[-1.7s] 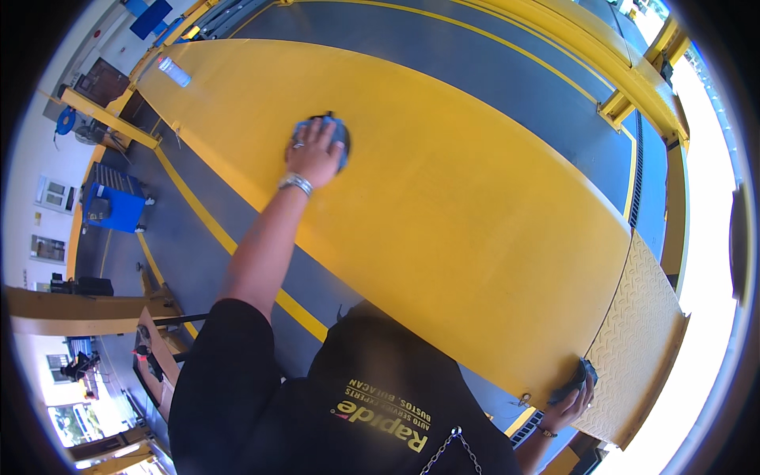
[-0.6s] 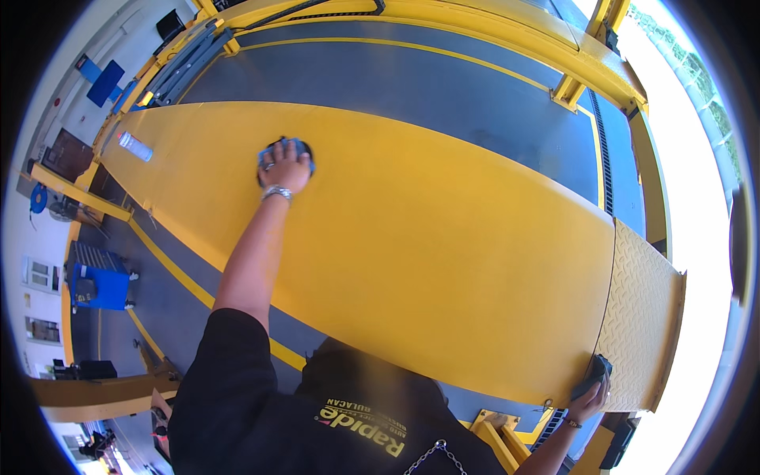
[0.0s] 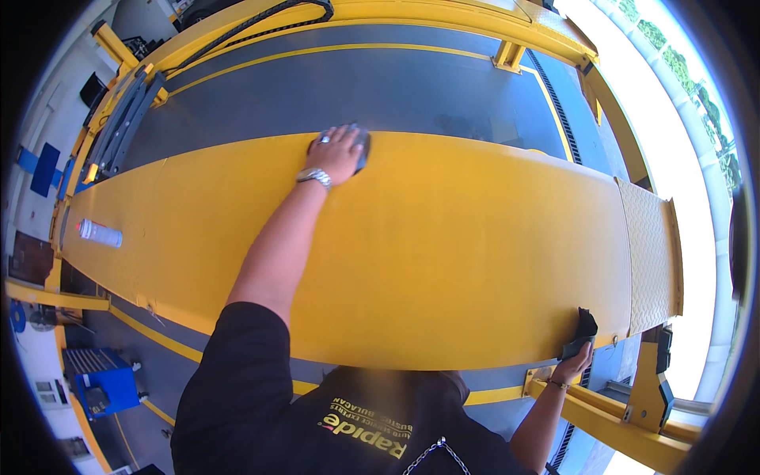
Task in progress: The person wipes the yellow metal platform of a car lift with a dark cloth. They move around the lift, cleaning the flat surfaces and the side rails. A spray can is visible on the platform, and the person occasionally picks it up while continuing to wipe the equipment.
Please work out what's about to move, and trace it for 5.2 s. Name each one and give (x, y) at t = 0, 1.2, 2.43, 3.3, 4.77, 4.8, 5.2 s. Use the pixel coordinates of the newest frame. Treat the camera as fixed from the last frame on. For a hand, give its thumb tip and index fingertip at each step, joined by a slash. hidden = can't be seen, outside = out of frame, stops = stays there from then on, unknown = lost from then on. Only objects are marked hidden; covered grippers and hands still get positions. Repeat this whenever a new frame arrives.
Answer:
dark blue-grey cloth: (344, 148) (233, 284) (154, 264) (305, 265) (187, 203) (175, 205) (360, 178)
dark grey cloth: (581, 332) (569, 310) stops
left hand: (357, 146)/(353, 130) (253, 276)/(234, 260) (163, 254)/(152, 246) (147, 299)/(136, 290) (131, 282)/(128, 278) (132, 281)/(128, 277) (131, 287)/(127, 285)
right hand: (593, 341)/(590, 327) (547, 280)/(550, 253) (336, 319)/(344, 294) (298, 276)/(293, 231) (172, 221)/(179, 184) (165, 222)/(171, 187) (340, 177)/(371, 146)

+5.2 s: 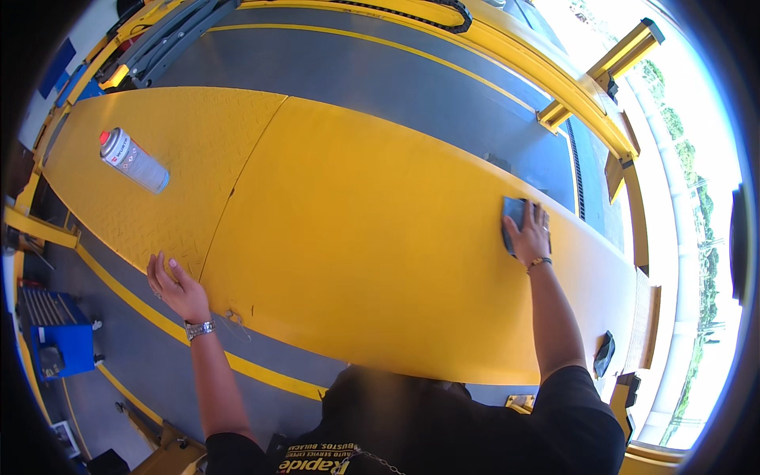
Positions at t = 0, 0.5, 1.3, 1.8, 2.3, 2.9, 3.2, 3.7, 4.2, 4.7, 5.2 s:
dark blue-grey cloth: (518, 226) (382, 143) (543, 207) (391, 133) (244, 268) (569, 331) (567, 290) (516, 307) (485, 288) (528, 301) (482, 356)
dark grey cloth: (603, 354) (603, 354) (603, 354) (603, 354) (603, 354) (603, 354) (603, 354) (603, 354) (589, 341) (603, 348) (572, 346)
left hand: (171, 260)/(160, 253) (183, 267)/(170, 259) (181, 266)/(171, 259) (184, 267)/(174, 261) (176, 261)/(166, 247) (147, 245)/(145, 236) (424, 295)/(424, 275) (528, 314)/(531, 293) (487, 291)/(493, 265) (535, 311)/(536, 284) (492, 361)/(495, 346)
right hand: (504, 219)/(530, 202) (360, 141)/(390, 116) (534, 198)/(550, 194) (371, 128)/(391, 115) (233, 285)/(221, 251) (566, 322)/(580, 317) (564, 281)/(580, 275) (586, 360)/(594, 351) (577, 352)/(584, 336) (605, 352)/(592, 350) (586, 339)/(572, 325)

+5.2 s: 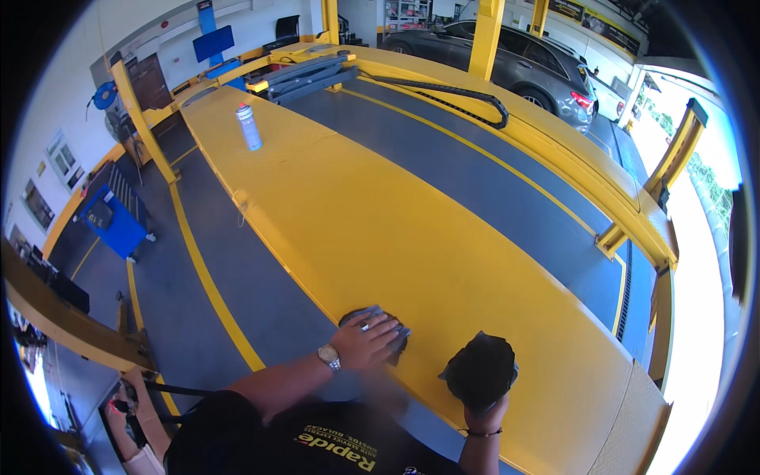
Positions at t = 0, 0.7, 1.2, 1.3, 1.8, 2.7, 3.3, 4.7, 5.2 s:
dark blue-grey cloth: (378, 334) (223, 373) (195, 280) (184, 274) (189, 236) (237, 142) stops
dark grey cloth: (480, 370) (262, 327) (186, 255) (178, 249) (223, 203) (243, 220) (216, 188) (249, 226) (229, 213)
left hand: (388, 349)/(394, 331) (212, 360)/(224, 357) (192, 273)/(204, 274) (184, 267)/(195, 268) (183, 233)/(188, 229) (231, 146)/(236, 142) stops
right hand: (507, 377)/(492, 353) (280, 318)/(275, 319) (189, 267)/(191, 264) (184, 261)/(186, 258) (229, 212)/(230, 205) (236, 230)/(240, 220) (213, 203)/(220, 193) (259, 223)/(265, 230) (234, 223)/(237, 220)

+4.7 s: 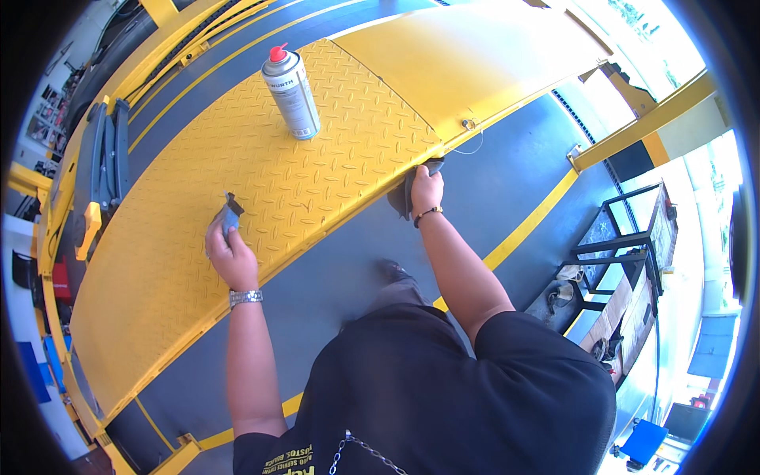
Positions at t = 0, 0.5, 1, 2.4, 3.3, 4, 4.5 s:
dark blue-grey cloth: (228, 217) (231, 216) (233, 214) (244, 208) (225, 222) (303, 408) (338, 443)
dark grey cloth: (412, 188) (382, 228) (423, 175) (383, 218) (419, 177) (284, 273) (279, 273)
left hand: (228, 230)/(223, 218) (234, 225)/(229, 215) (235, 225)/(231, 216) (250, 217)/(245, 213) (226, 229)/(222, 224) (301, 415)/(303, 411) (339, 448)/(341, 445)
right hand: (418, 166)/(415, 170) (403, 217)/(394, 214) (432, 176)/(429, 170) (387, 185)/(381, 187) (417, 194)/(412, 177) (287, 290)/(268, 284) (291, 298)/(269, 283)

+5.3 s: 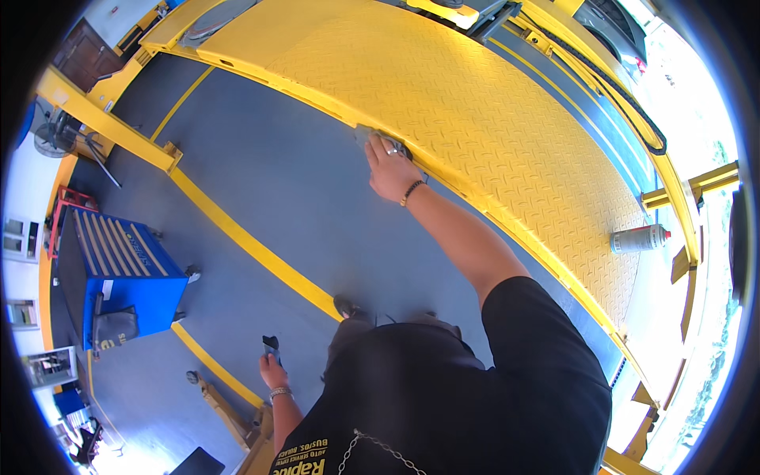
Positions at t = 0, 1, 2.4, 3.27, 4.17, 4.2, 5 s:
dark blue-grey cloth: (272, 349) (293, 357) (247, 307) (200, 222) (301, 199) (296, 200) (239, 269)
dark grey cloth: (382, 142) (271, 92) (225, 66) (216, 94) (304, 180) (298, 183) (239, 252)
spray can with red cap: (639, 240) (639, 240) (639, 240) (639, 240) (639, 240) (639, 240) (622, 200)
left hand: (269, 355)/(272, 355) (291, 365)/(295, 367) (232, 307)/(237, 309) (195, 219)/(198, 213) (299, 190)/(304, 181) (293, 193)/(298, 184) (245, 262)/(239, 258)
right hand: (376, 173)/(372, 144) (259, 119)/(257, 94) (215, 88)/(223, 74) (223, 96)/(217, 95) (451, 143)/(456, 133) (495, 150)/(502, 141) (628, 193)/(640, 198)

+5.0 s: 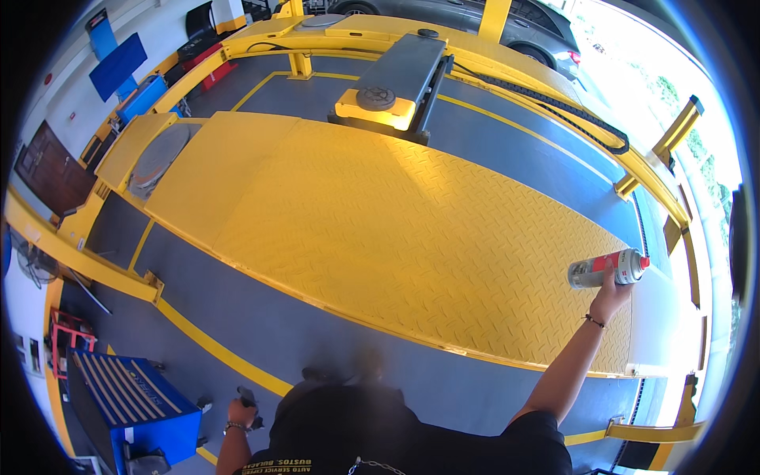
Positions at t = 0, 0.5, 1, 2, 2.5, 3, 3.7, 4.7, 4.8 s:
dark blue-grey cloth: (251, 413) (266, 444) (248, 409) (211, 304) (182, 233) (211, 210) (224, 222) stops
dark grey cloth: (246, 398) (260, 438) (239, 403) (199, 300) (175, 227) (215, 201) (235, 234) (238, 230) (241, 228)
spray can with red cap: (607, 270) (302, 247) (209, 236) (195, 156) (195, 165) (198, 152) stops
left hand: (254, 407)/(247, 402) (266, 443)/(262, 443) (231, 437)/(231, 439) (207, 303)/(207, 304) (192, 239)/(185, 229) (219, 220)/(209, 207) (227, 246)/(226, 236) stops
right hand: (612, 262)/(626, 257) (341, 212)/(347, 198) (220, 234)/(243, 202) (197, 154)/(196, 130) (200, 156)/(203, 136) (284, 127)/(288, 112) (373, 109)/(387, 93) (353, 71)/(373, 85) (370, 74)/(391, 86)

